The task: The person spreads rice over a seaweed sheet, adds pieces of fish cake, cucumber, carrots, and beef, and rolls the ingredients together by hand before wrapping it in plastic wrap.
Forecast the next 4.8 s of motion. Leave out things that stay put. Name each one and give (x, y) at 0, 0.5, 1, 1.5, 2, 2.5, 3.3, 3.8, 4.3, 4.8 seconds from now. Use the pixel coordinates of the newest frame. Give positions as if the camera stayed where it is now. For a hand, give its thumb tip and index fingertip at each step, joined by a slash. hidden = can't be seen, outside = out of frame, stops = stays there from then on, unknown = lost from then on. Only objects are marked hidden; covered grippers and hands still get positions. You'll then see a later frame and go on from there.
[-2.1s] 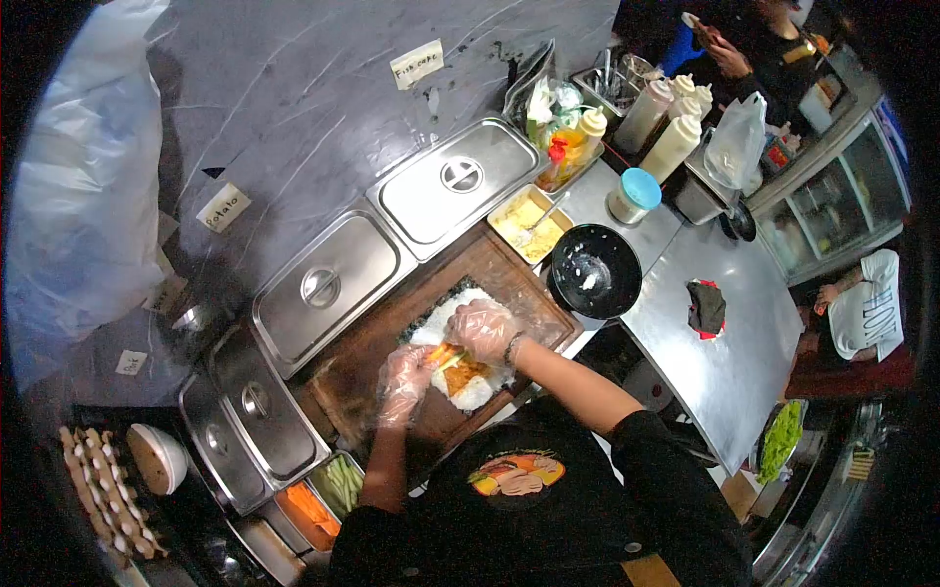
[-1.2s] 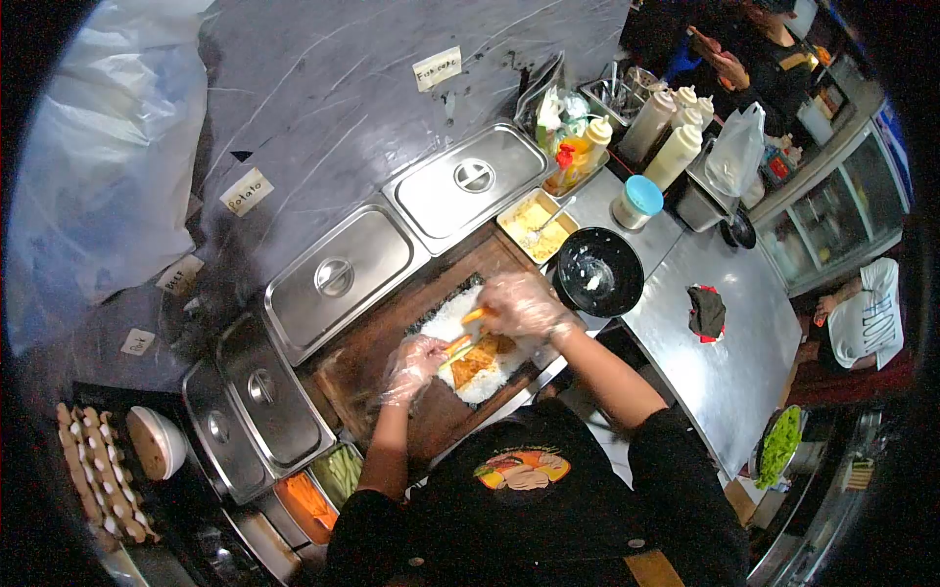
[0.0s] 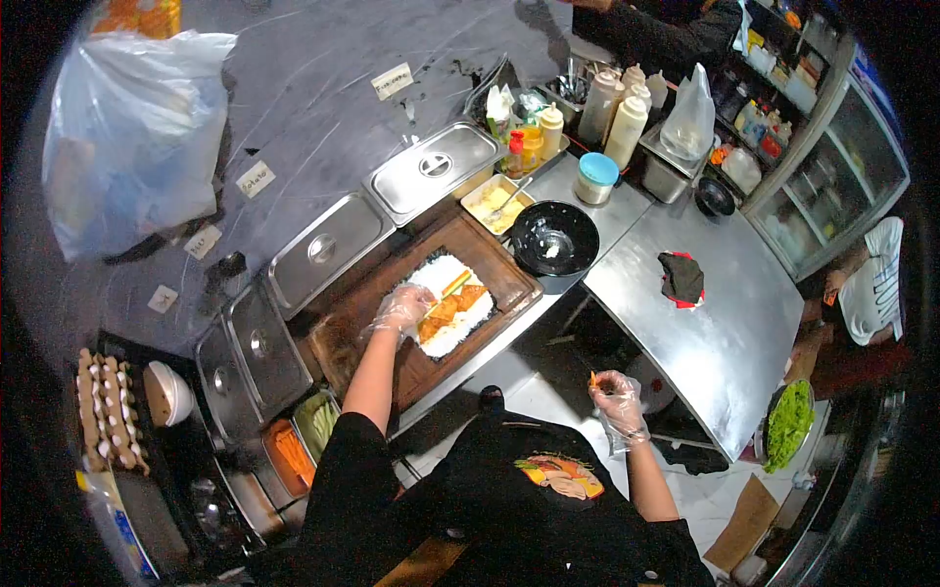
steel pan lid: (261, 346) (261, 346) (261, 346) (261, 346) (261, 346) (271, 342) (242, 382) (223, 381) stops
carrot sticks: (445, 292) (432, 301) (428, 307) (441, 300) stops
left hand: (429, 304)/(431, 297) (403, 322)/(400, 312) (403, 313)/(402, 300) (427, 301)/(427, 299) (350, 294)/(349, 294) (265, 343)/(264, 349) (235, 377)/(232, 384) (202, 367)/(196, 368) (209, 374)/(199, 374) (252, 326)/(216, 304)
right hand: (591, 388)/(594, 380) (479, 305)/(482, 295) (432, 288)/(429, 285) (446, 279)/(437, 276) (469, 283)/(453, 274) (409, 320)/(394, 307) (271, 341)/(261, 338) (272, 336)/(257, 331) (244, 331)/(237, 322) (233, 304)/(223, 301)

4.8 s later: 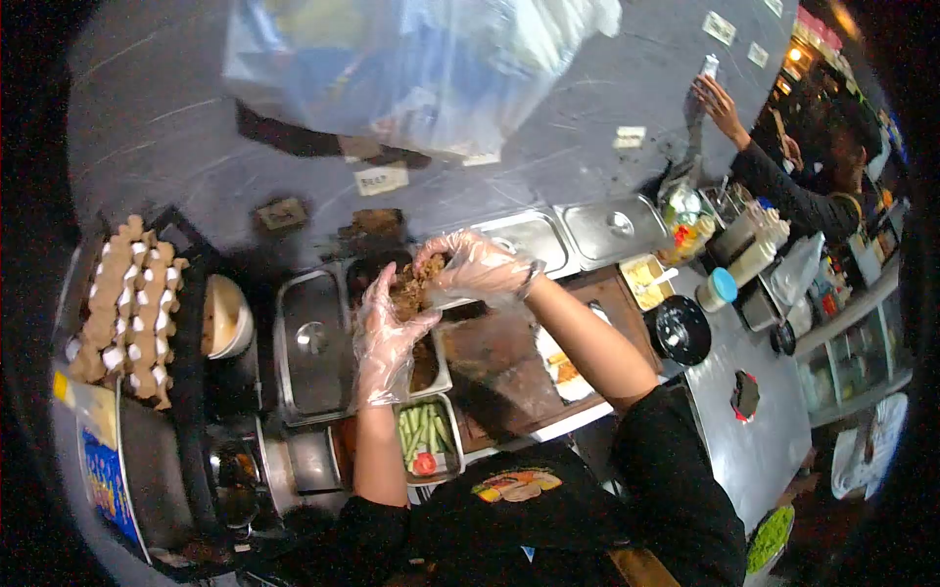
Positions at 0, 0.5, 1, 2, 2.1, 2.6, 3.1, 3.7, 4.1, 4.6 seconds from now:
handful of shredded beef: (416, 286) (596, 329) (581, 354) (586, 354) (585, 353) (587, 352) (581, 355) (578, 352) (590, 354) hidden
left hand: (434, 310)/(393, 263) (577, 355)/(570, 328) (578, 380)/(569, 342) (581, 375)/(577, 342) (578, 372)/(576, 346) (572, 350)/(568, 340) (570, 336)/(566, 332) (557, 363)/(553, 350) (601, 372)/(589, 330) (598, 370)/(592, 338)
right hand: (435, 278)/(421, 268) (601, 336)/(592, 322) (592, 367)/(583, 347) (597, 359)/(589, 345) (601, 358)/(593, 342) (604, 354)/(596, 336) (601, 357)/(599, 346) (586, 374)/(581, 358) (620, 340)/(616, 327) (618, 346)/(609, 338)

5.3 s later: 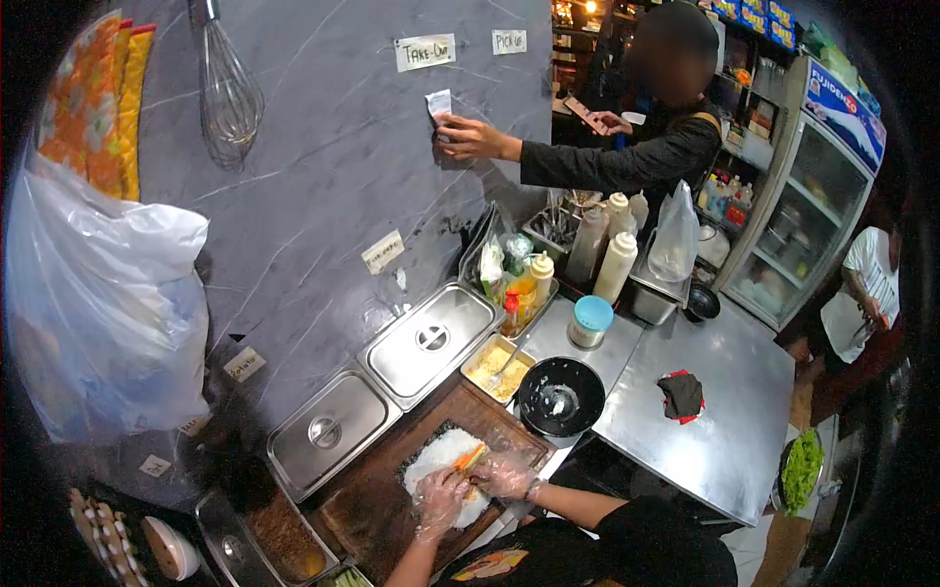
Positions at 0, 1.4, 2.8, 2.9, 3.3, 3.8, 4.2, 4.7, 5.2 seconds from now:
small clump of shredded beef: hidden hidden hidden hidden hidden hidden hidden (252, 511) (236, 495)
left hand: (466, 482)/(461, 472) (422, 509)/(413, 490) outside/(334, 586) outside/(331, 584) (332, 582)/(333, 575) (349, 579)/(352, 571) (358, 582)/(359, 573) (358, 574)/(352, 564) (384, 562)/(381, 549)
right hand: (481, 478)/(469, 468) (500, 448)/(491, 438) (283, 511)/(274, 505) (271, 508)/(262, 500) (250, 504)/(246, 498) (257, 504)/(249, 500) (282, 514)/(280, 511) (267, 517)/(258, 511) (248, 491)/(241, 485)

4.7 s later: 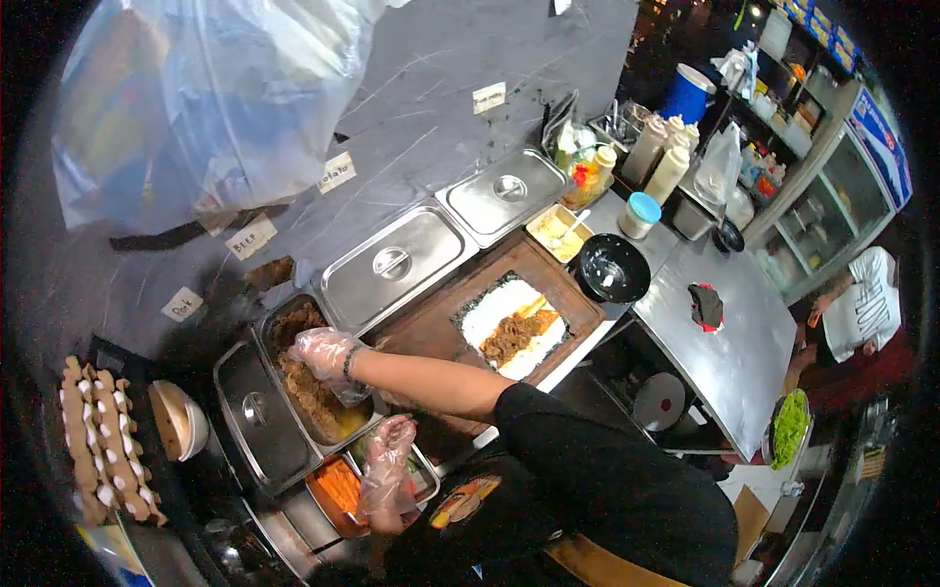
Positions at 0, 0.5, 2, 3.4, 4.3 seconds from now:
small clump of shredded beef: (294, 354) (307, 304) (543, 307) (544, 310) (530, 319)
left hand: (412, 425)/(405, 413) (444, 408)/(439, 395) (537, 308)/(533, 300) (536, 310)/(530, 306) (522, 324)/(519, 320)
right hand: (312, 359)/(301, 354) (325, 297)/(317, 291) (550, 314)/(549, 304) (563, 307)/(559, 296) (533, 325)/(520, 313)

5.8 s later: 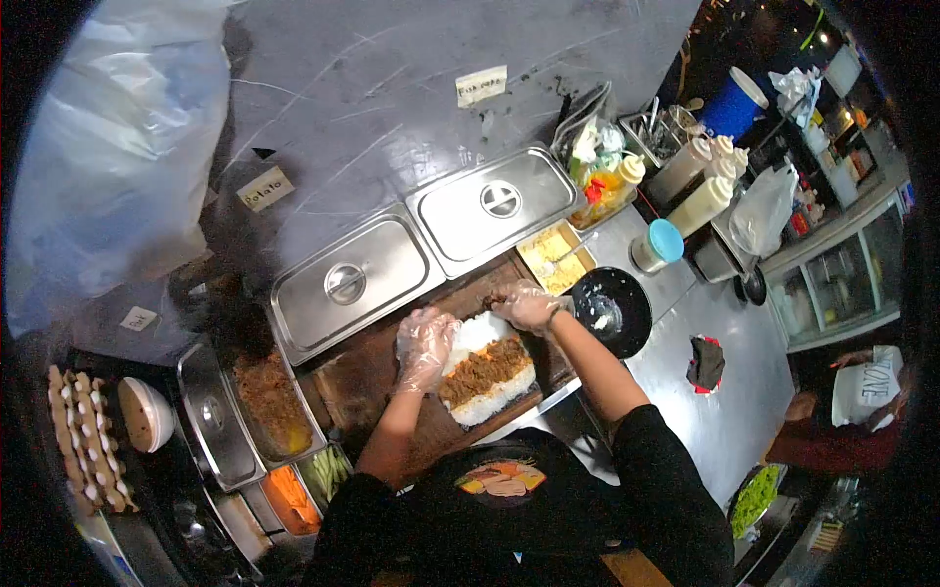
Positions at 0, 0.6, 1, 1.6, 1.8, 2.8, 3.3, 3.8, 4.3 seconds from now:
seaweed sheet with rice: (483, 367) (476, 360) (472, 360) (472, 357) (468, 351) (462, 341) (465, 341) stops
left hand: (455, 323)/(451, 320) (509, 406)/(493, 371) (519, 392)/(511, 358) (476, 405)/(474, 392) (474, 395)/(469, 386) (454, 369)/(458, 352) (445, 358)/(450, 347) (465, 354)/(458, 351) (474, 359)/(470, 338)
right hand: (493, 310)/(494, 300) (542, 377)/(532, 360) (529, 385)/(522, 374) (518, 384)/(504, 376) (509, 374)/(500, 365) (482, 352)/(477, 345) (479, 349)/(475, 339) (480, 345)/(476, 336) (474, 344)/(471, 332)

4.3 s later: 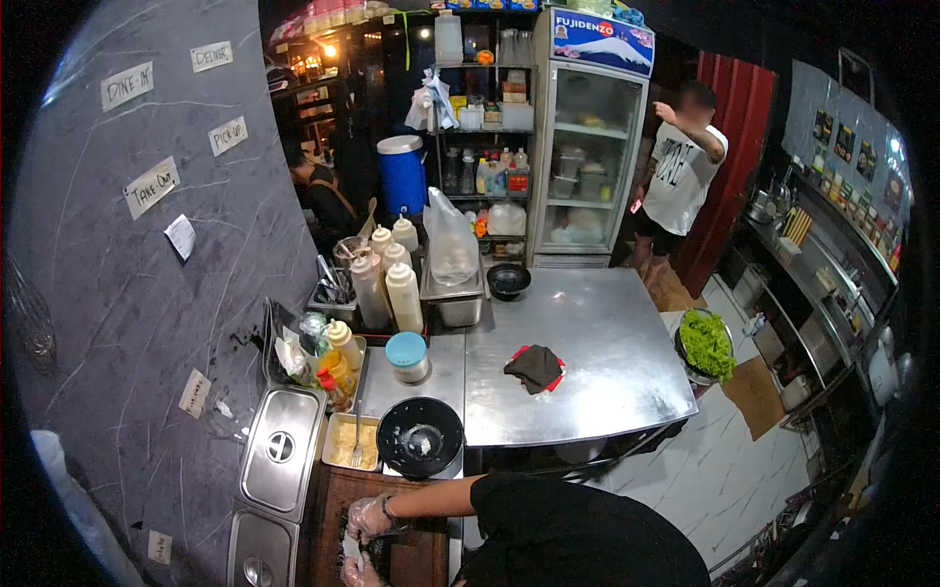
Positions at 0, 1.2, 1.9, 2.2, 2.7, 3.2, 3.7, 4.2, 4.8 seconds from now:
left hand: (365, 551)/(352, 542) (361, 549)/(357, 551) (362, 553)/(358, 562) (359, 551)/(354, 555) (387, 557)/(360, 552) (386, 554)/(358, 546) (385, 553)/(359, 546) (389, 549)/(358, 547) (385, 550)/(362, 555)
right hand: (366, 541)/(359, 535) (367, 540)/(359, 533) (367, 540)/(358, 535) (366, 536)/(360, 534) (362, 537)/(358, 533) (360, 538)/(356, 531) (354, 529)/(346, 516) (385, 535)/(360, 530) (388, 542)/(372, 530)

